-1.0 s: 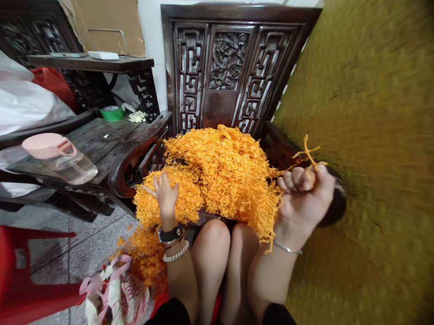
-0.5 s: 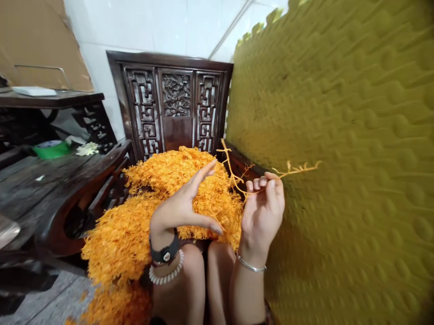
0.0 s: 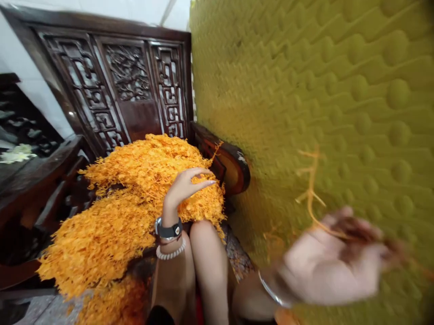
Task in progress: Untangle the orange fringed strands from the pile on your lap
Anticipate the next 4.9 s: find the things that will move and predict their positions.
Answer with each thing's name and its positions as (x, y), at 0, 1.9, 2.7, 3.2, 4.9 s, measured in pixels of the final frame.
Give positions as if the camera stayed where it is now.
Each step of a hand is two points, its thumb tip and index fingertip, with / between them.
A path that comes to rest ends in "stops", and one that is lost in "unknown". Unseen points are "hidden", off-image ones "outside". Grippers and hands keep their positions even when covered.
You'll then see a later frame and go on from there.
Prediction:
orange fringed strand: (322, 226) hidden (276, 207) (273, 205) hidden
left hand: (214, 185)/(215, 173) (111, 170)/(105, 162) (220, 213)/(223, 184) (215, 207)/(212, 201) (55, 248)/(69, 242)

